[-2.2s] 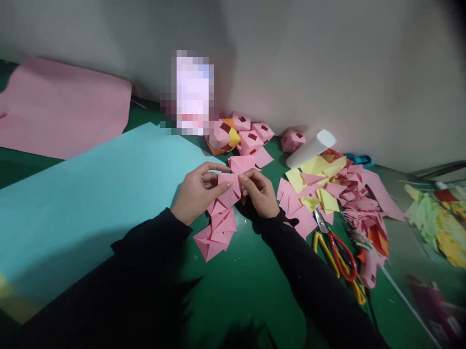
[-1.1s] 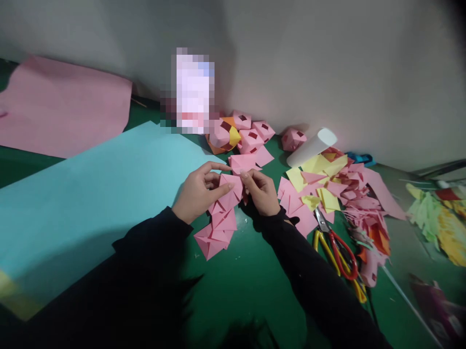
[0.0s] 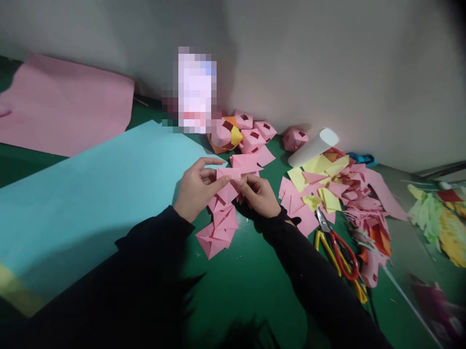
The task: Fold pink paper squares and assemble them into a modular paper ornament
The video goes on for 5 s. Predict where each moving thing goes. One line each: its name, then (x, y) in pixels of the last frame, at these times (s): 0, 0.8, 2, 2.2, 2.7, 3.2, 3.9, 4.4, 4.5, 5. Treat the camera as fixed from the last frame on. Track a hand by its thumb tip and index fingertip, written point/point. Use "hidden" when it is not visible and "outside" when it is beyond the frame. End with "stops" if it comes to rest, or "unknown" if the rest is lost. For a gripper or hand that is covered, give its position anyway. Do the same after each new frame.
folded pink paper piece: (228, 183) (228, 182) (228, 172) (228, 172) (233, 179) (234, 180) (233, 180) (229, 178) stops
left hand: (234, 177)/(225, 165) (233, 175)/(226, 164) (228, 169)/(219, 162) (229, 170)/(220, 163) (239, 183)/(231, 172) (240, 182)/(234, 178) (242, 186)/(233, 178) (237, 176)/(227, 172) stops
right hand: (236, 179)/(241, 194) (235, 179)/(241, 190) (245, 178)/(240, 183) (244, 179)/(240, 181) (229, 189)/(234, 192) (229, 189)/(235, 192) (229, 190)/(239, 195) (235, 182)/(237, 190) (235, 182)/(238, 191) (235, 181)/(241, 191)

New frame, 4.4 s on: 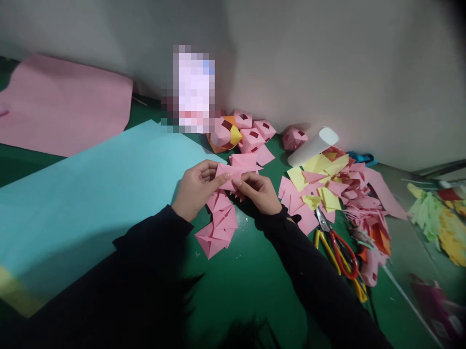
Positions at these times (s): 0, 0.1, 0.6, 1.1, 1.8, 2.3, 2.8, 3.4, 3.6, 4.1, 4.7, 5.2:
right hand: (234, 182)/(236, 190) (234, 181)/(237, 190) (235, 181)/(240, 191) (236, 180)/(241, 190) (239, 177)/(241, 185) (243, 173)/(241, 188) (231, 184)/(239, 194) (229, 187)/(234, 198) (233, 183)/(234, 194) (239, 178)/(239, 189) (233, 183)/(237, 193) (230, 187)/(235, 194)

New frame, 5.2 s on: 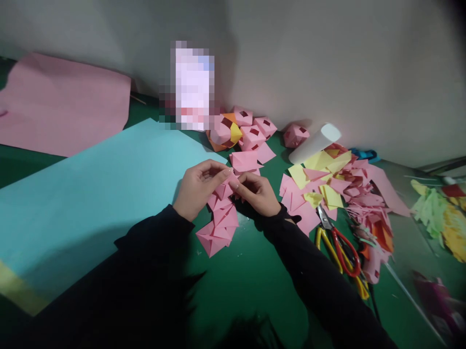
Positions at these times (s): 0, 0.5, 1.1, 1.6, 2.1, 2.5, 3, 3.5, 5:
folded pink paper piece: (226, 184) (227, 182) (229, 171) (230, 173) (231, 176) (231, 179) (229, 190) (231, 202) (226, 204)
folded pink paper piece: (245, 159) (245, 159) (245, 159) (245, 159) (245, 159) (245, 159) (245, 159) (245, 161) (226, 175)
left hand: (234, 172)/(230, 172) (232, 167)/(227, 173) (236, 173)/(224, 180) (236, 175)/(227, 180) (236, 175)/(227, 182) (237, 177)/(229, 181) (235, 173)/(228, 179) (240, 184)/(233, 191) (230, 169)/(224, 166)
right hand: (230, 185)/(235, 192) (232, 181)/(236, 190) (234, 180)/(237, 191) (233, 183)/(234, 191) (229, 186)/(229, 196) (225, 191)/(231, 200) (224, 212)/(239, 211) (258, 174)/(256, 161) (239, 171)/(244, 183)

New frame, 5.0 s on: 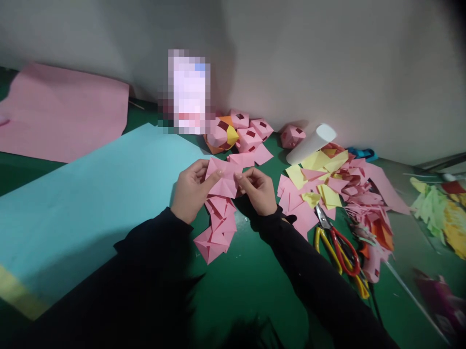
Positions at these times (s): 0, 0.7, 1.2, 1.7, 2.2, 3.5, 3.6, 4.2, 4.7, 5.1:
left hand: (226, 171)/(221, 168) (229, 176)/(224, 173) (226, 174)/(221, 178) (226, 168)/(220, 167) (232, 175)/(225, 178) (232, 178)/(227, 176) (231, 176)/(226, 176) (231, 173)/(224, 186) (229, 173)/(218, 190) (231, 174)/(224, 187)
right hand: (236, 173)/(241, 184) (239, 172)/(243, 174) (239, 178)/(235, 183) (245, 173)/(239, 181) (230, 183)/(234, 187) (232, 181)/(231, 183) (232, 181)/(231, 184) (233, 178)/(237, 183) stops

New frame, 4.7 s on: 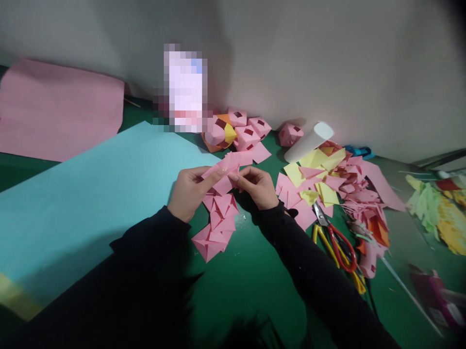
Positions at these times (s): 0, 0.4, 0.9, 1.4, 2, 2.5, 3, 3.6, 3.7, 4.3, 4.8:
folded pink paper piece: (222, 174) (221, 175) (222, 173) (222, 173) (220, 175) (221, 176) (220, 175) (217, 174) (216, 172) (224, 185) (218, 173)
left hand: (227, 171)/(216, 189) (228, 172)/(221, 185) (226, 169)/(224, 172) (230, 177)/(225, 173) (227, 175)/(219, 168) (230, 177)/(221, 169) (226, 176)/(218, 167) (224, 173)/(215, 164) (223, 171)/(213, 163) (230, 181)/(227, 170) (220, 167)/(214, 162)
right hand: (231, 176)/(236, 182) (230, 176)/(236, 182) (231, 176)/(237, 183) (231, 177)/(237, 183) (233, 174)/(236, 181) (236, 171)/(239, 184) (227, 181)/(236, 191) (225, 186)/(231, 192) (225, 185)/(231, 191) (237, 170)/(237, 176) (242, 170)/(236, 176)

